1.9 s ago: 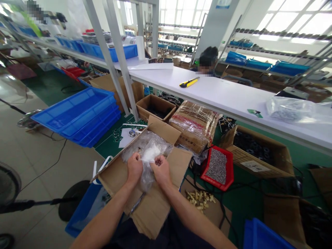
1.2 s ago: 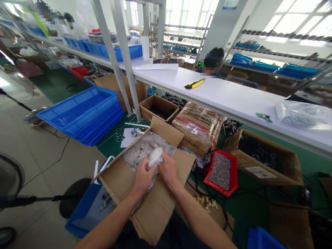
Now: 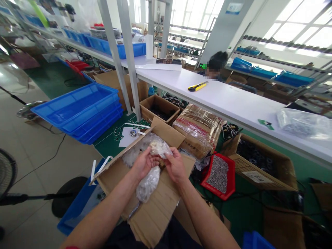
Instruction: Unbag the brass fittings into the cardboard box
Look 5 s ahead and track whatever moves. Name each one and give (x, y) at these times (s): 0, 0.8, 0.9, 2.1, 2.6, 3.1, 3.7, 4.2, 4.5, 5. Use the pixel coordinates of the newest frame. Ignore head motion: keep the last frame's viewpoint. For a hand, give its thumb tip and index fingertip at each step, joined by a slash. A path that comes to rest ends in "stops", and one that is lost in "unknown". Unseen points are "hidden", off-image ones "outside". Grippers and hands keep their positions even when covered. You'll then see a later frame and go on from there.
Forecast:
bunch of small clear plastic bags: (160, 149) (163, 152) (163, 151) (166, 161) (173, 165) (171, 175) (166, 172) (162, 166) (162, 169) (170, 163)
left hand: (150, 147)/(157, 151) (157, 149)/(160, 146) (155, 148)/(158, 143) (154, 145)/(153, 145) (152, 148)/(154, 145) (152, 136)/(150, 139) (157, 141)/(154, 142) (142, 139)/(141, 140) (133, 144)/(134, 144) (130, 147)/(130, 144)
right hand: (167, 154)/(169, 154) (167, 144)/(164, 145) (170, 143)/(166, 143) (170, 145)/(170, 139) (170, 143)/(176, 149) (165, 153)/(166, 145) (162, 149)/(158, 154) (168, 145)/(161, 147) (165, 148)/(164, 147) (167, 145)/(172, 152)

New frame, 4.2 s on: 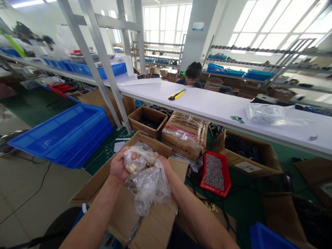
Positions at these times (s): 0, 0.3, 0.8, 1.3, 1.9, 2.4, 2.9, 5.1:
bunch of small clear plastic bags: (153, 176) (155, 179) (159, 172) (153, 191) (152, 192) (156, 188) (162, 181) (165, 174)
left hand: (129, 154)/(128, 154) (123, 160)/(124, 160) (120, 163)/(120, 160) (130, 157)/(129, 156) (132, 158)/(129, 157) (141, 165)/(139, 163) (141, 154)/(141, 150) unknown
right hand: (157, 154)/(152, 157) (155, 157)/(154, 156) (154, 155)/(160, 160) (143, 161)/(144, 162) (140, 167)/(143, 162) (146, 161)/(146, 157) (151, 159)/(148, 159) (152, 157)/(150, 156)

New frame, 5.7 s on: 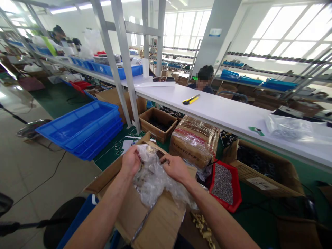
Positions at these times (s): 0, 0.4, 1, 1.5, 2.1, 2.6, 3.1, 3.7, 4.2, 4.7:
clear plastic bag stuffed with wrappers: (150, 192) (150, 192) (150, 192) (150, 192) (150, 192) (150, 192) (150, 192) (150, 192) (149, 193) (157, 187)
bunch of small clear plastic bags: (167, 182) (169, 183) (177, 169) (173, 174) (177, 171) (171, 178) (171, 161) (156, 164) (171, 185) (161, 203)
left hand: (140, 147)/(141, 146) (145, 154)/(149, 151) (145, 159)/(147, 151) (155, 150)/(156, 152) (149, 145)/(148, 150) (159, 146)/(160, 149) (171, 178)/(167, 156) (154, 161)/(152, 155) (146, 191)/(145, 181) (156, 182)/(155, 185)
right hand: (166, 163)/(162, 162) (156, 161)/(157, 158) (155, 155)/(161, 154) (155, 150)/(161, 150) (175, 152)/(174, 149) (161, 161)/(161, 153) unknown

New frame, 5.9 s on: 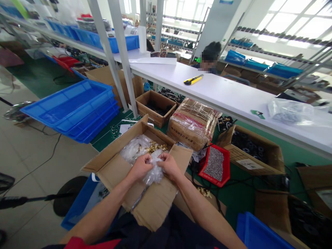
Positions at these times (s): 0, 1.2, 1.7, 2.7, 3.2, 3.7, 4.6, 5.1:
clear plastic bag stuffed with wrappers: (154, 171) (151, 162) (146, 176) (142, 177) (146, 176) stops
bunch of small clear plastic bags: hidden hidden hidden (141, 144) (143, 134) (150, 143) (149, 145) (151, 143)
left hand: (154, 166)/(151, 165) (163, 171)/(158, 174) (145, 168)/(147, 164) (141, 156)/(143, 152) unknown
right hand: (158, 164)/(159, 159) (158, 157)/(156, 156) (155, 168)/(155, 165) (147, 174)/(142, 170) (158, 141)/(153, 143) (162, 139)/(161, 143) (155, 146)/(157, 141) (160, 138)/(159, 134)

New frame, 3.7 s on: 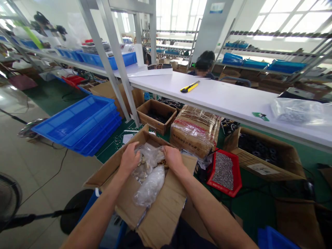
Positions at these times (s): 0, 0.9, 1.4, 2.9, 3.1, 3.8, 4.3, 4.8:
bunch of small clear plastic bags: (150, 154) (148, 158) (152, 154) (152, 164) (154, 167) (154, 169) (160, 160) (159, 182)
left hand: (139, 152)/(140, 144) (139, 136)/(138, 137) (139, 147)/(139, 148) (146, 151)/(146, 152) (141, 154)/(142, 151) (148, 151)/(147, 151) (148, 147)/(147, 149) (140, 140)/(139, 143)
right hand: (162, 150)/(162, 153) (155, 158)/(157, 152) (160, 150)/(159, 144) (156, 150)/(155, 144) (156, 153)/(157, 149) (156, 151)/(155, 152) (168, 149)/(176, 154) (158, 160)/(155, 156)

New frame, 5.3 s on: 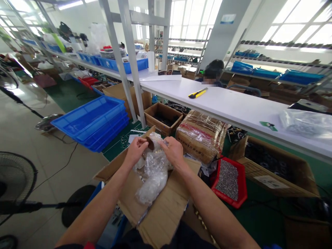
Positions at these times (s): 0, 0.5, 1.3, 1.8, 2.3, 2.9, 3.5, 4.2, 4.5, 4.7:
bunch of small clear plastic bags: (156, 158) (165, 151) (156, 166) (159, 172) (155, 170) (153, 178) (156, 175) (157, 161) (165, 164) (167, 169)
left hand: (148, 144)/(146, 143) (152, 159)/(152, 152) (151, 146)/(151, 145) (142, 157)/(141, 150) (140, 154)/(142, 157) (136, 139)/(136, 138) (143, 151)/(144, 152) (148, 149)/(148, 141) unknown
right hand: (159, 142)/(163, 145) (181, 141)/(186, 139) (158, 156)/(159, 144) (158, 152)/(161, 154) (158, 148)/(161, 150) (155, 158)/(154, 145) (154, 152)/(157, 154) (159, 143)/(159, 143) (170, 144)/(170, 143) (169, 151)/(176, 155)

